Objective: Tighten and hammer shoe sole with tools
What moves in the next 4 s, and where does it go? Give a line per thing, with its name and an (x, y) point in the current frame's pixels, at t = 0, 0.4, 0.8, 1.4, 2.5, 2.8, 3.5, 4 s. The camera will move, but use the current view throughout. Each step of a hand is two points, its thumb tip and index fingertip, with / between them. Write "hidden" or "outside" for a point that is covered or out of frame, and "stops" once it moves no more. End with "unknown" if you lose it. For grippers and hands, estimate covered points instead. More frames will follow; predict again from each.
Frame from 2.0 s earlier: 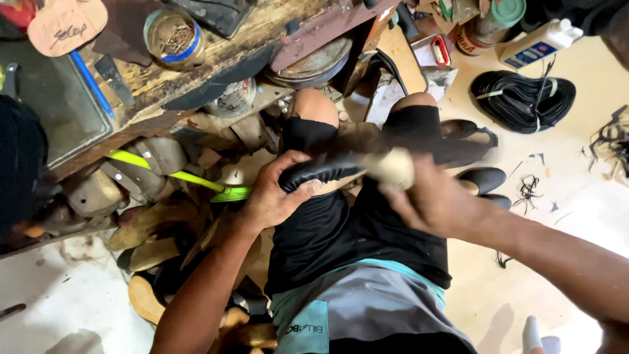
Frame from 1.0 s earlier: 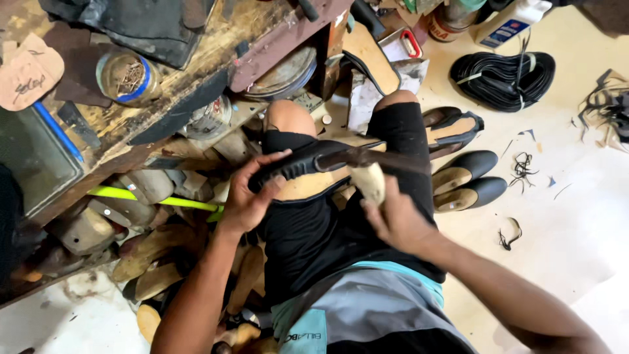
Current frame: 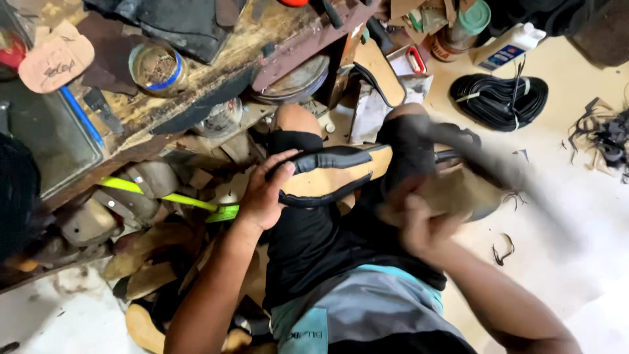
black leather shoe on last with tan insole: (330, 175) (330, 179) (328, 190) (323, 189) (332, 180) (330, 187) (335, 167) (314, 181)
cobbler's hammer with wooden handle: (464, 187) (455, 172) (378, 173) (377, 186) (352, 197) (367, 197) (348, 199) (422, 182)
left hand: (295, 166)/(297, 149) (293, 168)/(295, 154) (315, 204)/(298, 166) (313, 196)/(293, 166) (306, 191)/(288, 168) (311, 195)/(293, 172) (309, 190)/(288, 171) (307, 207)/(292, 179)
right hand: (378, 219)/(379, 204) (402, 200)/(404, 197) (384, 210)/(381, 193) (384, 212)/(392, 197) (357, 212)/(360, 205) (363, 216)/(371, 212) (354, 212)/(353, 201) (415, 214)/(415, 198)

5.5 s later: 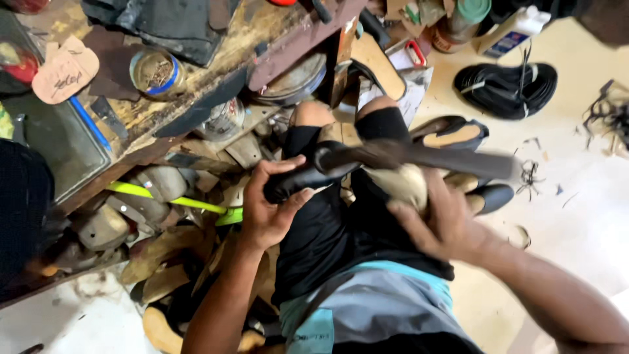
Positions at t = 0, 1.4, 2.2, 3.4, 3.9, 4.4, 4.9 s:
black leather shoe on last with tan insole: (314, 169) (335, 162) (337, 186) (330, 196) (326, 196) (325, 197) (331, 201)
cobbler's hammer with wooden handle: (401, 179) (409, 268) stops
left hand: (310, 191)/(294, 169) (338, 166)/(324, 131) (338, 176)/(335, 131) (313, 175)/(326, 144) (306, 175)/(320, 140) (310, 171)/(313, 142) (328, 169)/(321, 147)
right hand: (388, 211)/(387, 181) (430, 282)/(449, 286) (346, 159)/(348, 153) (340, 168)/(341, 164) (339, 166)/(340, 166) (335, 164)/(336, 161) (348, 157)/(348, 163)

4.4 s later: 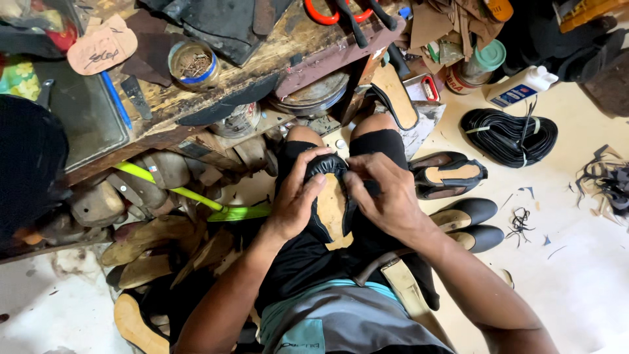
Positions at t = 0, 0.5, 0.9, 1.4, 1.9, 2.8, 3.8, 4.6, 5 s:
black leather shoe on last with tan insole: (332, 204) (337, 208) (339, 206) (336, 203) (337, 205) (329, 205) (339, 211) (334, 220) (312, 204)
left hand: (323, 176)/(329, 148) (339, 176)/(336, 154) (339, 174)/(340, 148) (336, 168)/(335, 142) (337, 170)/(337, 145) (329, 179)/(319, 152) (354, 185)/(336, 162) (345, 182)/(321, 174) (320, 171)/(295, 150)
right hand: (348, 173)/(349, 170) (360, 168)/(360, 175) (349, 169)/(351, 170) (350, 158)/(349, 152) (351, 170)/(345, 161) (332, 154)/(327, 151) (346, 165)/(347, 163) (313, 166)/(328, 170) (324, 145)/(329, 105)

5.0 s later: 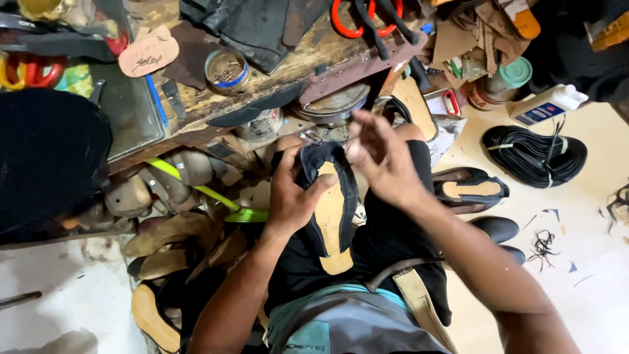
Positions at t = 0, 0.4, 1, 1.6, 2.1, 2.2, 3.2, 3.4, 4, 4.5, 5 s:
black leather shoe on last with tan insole: (328, 206) (325, 209) (325, 211) (327, 212) (326, 212) (325, 213) (330, 212) (329, 213) (318, 219) (310, 219) (314, 203)
flat steel skiving knife: (300, 21) (300, 21) (300, 21) (300, 21) (300, 21) (300, 21) (300, 21) (300, 21) (300, 21) outside outside
left hand: (337, 175)/(315, 155) (299, 163)/(312, 163) (293, 167)/(304, 177) (294, 165)/(301, 187) (300, 160)/(308, 184) (297, 161)/(305, 186) (298, 174)/(308, 189) (306, 169)/(318, 175) (307, 168)/(313, 176) (299, 181)/(307, 169) (312, 181)/(310, 150)
right hand: (343, 151)/(350, 114) (338, 163)/(339, 168) (342, 165)/(342, 166) (349, 161)/(347, 170) (346, 157)/(346, 172) (342, 159)/(345, 176) (345, 150)/(349, 172) (342, 151)/(346, 169) (323, 141)/(311, 120) (312, 4)/(326, 7) (339, 5)/(360, 15)

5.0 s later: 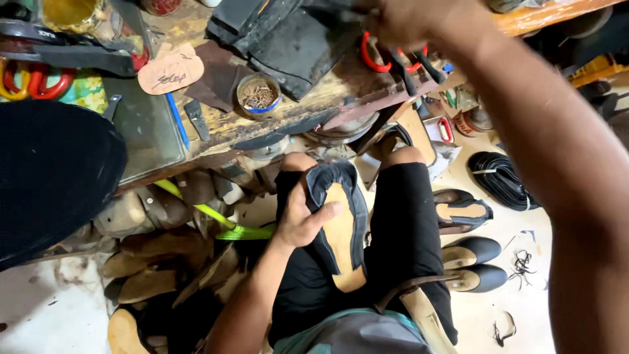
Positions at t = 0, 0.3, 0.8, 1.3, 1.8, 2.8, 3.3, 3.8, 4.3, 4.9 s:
black leather shoe on last with tan insole: (338, 226) (340, 220) (354, 213) (353, 214) (359, 214) (359, 216) (360, 217) (358, 219) (365, 214) (352, 227)
flat steel skiving knife: (369, 15) (406, 80) (385, 181) (381, 175) (390, 176) (396, 172) (392, 169) (392, 171) (391, 166) (417, 155)
left hand: (338, 204)/(334, 173) (329, 195)/(325, 179) (318, 154)/(355, 166) (329, 167)/(343, 161) (342, 170)/(364, 164) (341, 171)/(358, 172) (342, 164)/(361, 169) (332, 165)/(348, 172) (346, 156)/(368, 162) (354, 216)/(354, 185)
right hand: (372, 36)/(391, 48) (408, 117)/(403, 115) (375, 190)/(395, 196) (373, 184)/(392, 191) (382, 189)/(403, 182) (385, 184)/(406, 175) (383, 184)/(407, 174) (381, 182)/(409, 174) (378, 181)/(406, 171) (390, 189)/(391, 170)

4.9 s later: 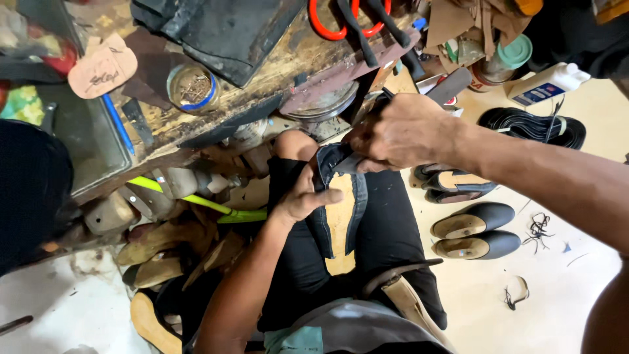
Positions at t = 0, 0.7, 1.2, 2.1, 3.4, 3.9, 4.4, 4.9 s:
black leather shoe on last with tan insole: (339, 208) (301, 181) (309, 199) (317, 202) (306, 201) (324, 198) (345, 196) (343, 195)
flat steel skiving knife: (393, 130) (317, 205) (315, 218) (317, 216) outside (293, 21) stops
left hand: (341, 197)/(340, 163) (317, 211)/(275, 152) (330, 249)/(261, 156) (327, 245)/(282, 173) (303, 186)/(292, 151) (314, 162)/(305, 147) (322, 150)/(315, 162) (315, 150)/(313, 160)
right hand: (365, 171)/(369, 148) (332, 236)/(319, 200) (331, 253)/(312, 215) (329, 253)/(328, 217) (287, 17)/outside (313, 110)/(336, 93) (363, 147)/(373, 153) (367, 145)/(373, 150)

